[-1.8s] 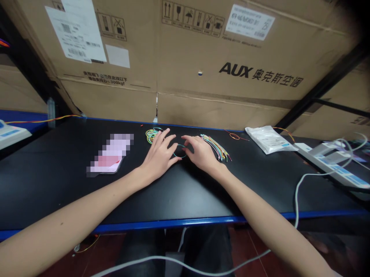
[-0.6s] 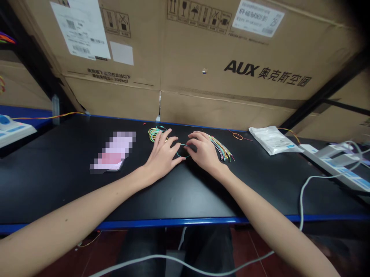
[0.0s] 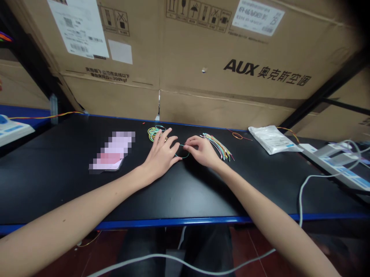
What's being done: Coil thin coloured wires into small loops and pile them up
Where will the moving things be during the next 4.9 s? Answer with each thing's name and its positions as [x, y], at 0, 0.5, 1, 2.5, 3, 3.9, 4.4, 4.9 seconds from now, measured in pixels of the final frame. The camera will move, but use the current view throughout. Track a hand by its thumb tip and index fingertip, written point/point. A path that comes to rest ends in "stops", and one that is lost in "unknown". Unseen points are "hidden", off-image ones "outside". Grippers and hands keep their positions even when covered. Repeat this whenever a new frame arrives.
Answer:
right hand: [185, 147]/[184, 151] [184, 147]/[184, 147] [185, 146]/[184, 149] [188, 144]/[185, 138] [187, 146]/[187, 140] [186, 146]/[183, 142] [186, 147]/[183, 138] [185, 146]/[182, 142]

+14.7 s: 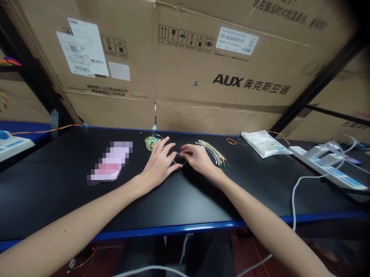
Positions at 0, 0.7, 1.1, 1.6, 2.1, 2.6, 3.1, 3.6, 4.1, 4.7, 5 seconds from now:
thin green wire loop: [179, 159] [180, 159] [179, 156] [183, 152] [194, 146] [195, 149] [192, 148] [193, 147] [194, 150] [182, 158] [170, 148]
left hand: [180, 165]/[178, 156] [181, 165]/[178, 157] [180, 162]/[178, 153] [181, 156]/[181, 159] [181, 153]/[181, 161] [180, 151]/[179, 160] [174, 149]/[177, 156] [184, 176]/[182, 159] [179, 162]/[178, 152] [182, 165]/[185, 153] [172, 153]/[172, 141]
right hand: [184, 155]/[179, 152] [182, 155]/[179, 152] [180, 152]/[181, 152] [183, 144]/[177, 147] [196, 137]/[188, 137] [197, 138]/[189, 137] [208, 133]/[188, 136] [208, 134]/[187, 134] [195, 141]/[186, 137] [193, 140]/[179, 147] [193, 139]/[179, 143]

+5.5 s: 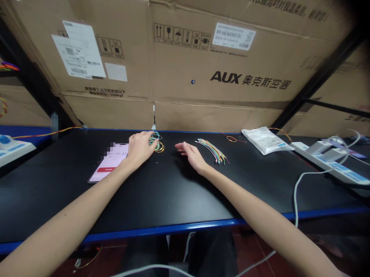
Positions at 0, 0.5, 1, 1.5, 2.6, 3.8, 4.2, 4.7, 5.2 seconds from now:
thin white wire: hidden hidden hidden [195, 143] [188, 150] [176, 154] [180, 143] [175, 147] [180, 150]
left hand: [156, 140]/[155, 134] [155, 144]/[154, 138] [182, 178]/[186, 163] [183, 180]/[186, 165] [184, 170]/[185, 171] [162, 137]/[168, 138] [158, 134]/[172, 140] [164, 141]/[172, 137] [168, 146]/[174, 146]
right hand: [182, 142]/[175, 147] [183, 143]/[177, 146] [199, 146]/[195, 142] [197, 143]/[196, 145] [188, 138]/[187, 133] [189, 138]/[184, 137] [196, 134]/[193, 132] [190, 138]/[186, 137] [192, 136]/[188, 133]

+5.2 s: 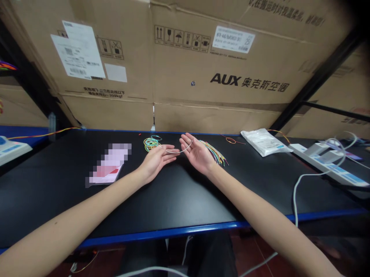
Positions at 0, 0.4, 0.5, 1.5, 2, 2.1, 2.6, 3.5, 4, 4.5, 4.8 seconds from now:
thin white wire: [180, 152] [178, 155] [178, 155] [183, 155] [182, 155] [182, 155] [180, 154] [183, 158] [177, 155] [169, 143] [175, 147]
left hand: [168, 147]/[174, 148] [171, 150]/[177, 150] [170, 150]/[177, 150] [172, 148]/[177, 151] [172, 148]/[179, 152] [172, 148]/[179, 152] [174, 151]/[180, 147] [177, 151]/[183, 151] [179, 152]/[183, 153] [170, 140]/[173, 143] [171, 142]/[175, 144]
right hand: [192, 138]/[188, 135] [191, 138]/[187, 135] [191, 138]/[186, 136] [192, 138]/[182, 138] [196, 138]/[187, 138] [196, 140]/[187, 137] [191, 139]/[186, 136] [186, 141]/[183, 142] [182, 150]/[178, 148] [195, 137]/[190, 139] [182, 143]/[177, 147]

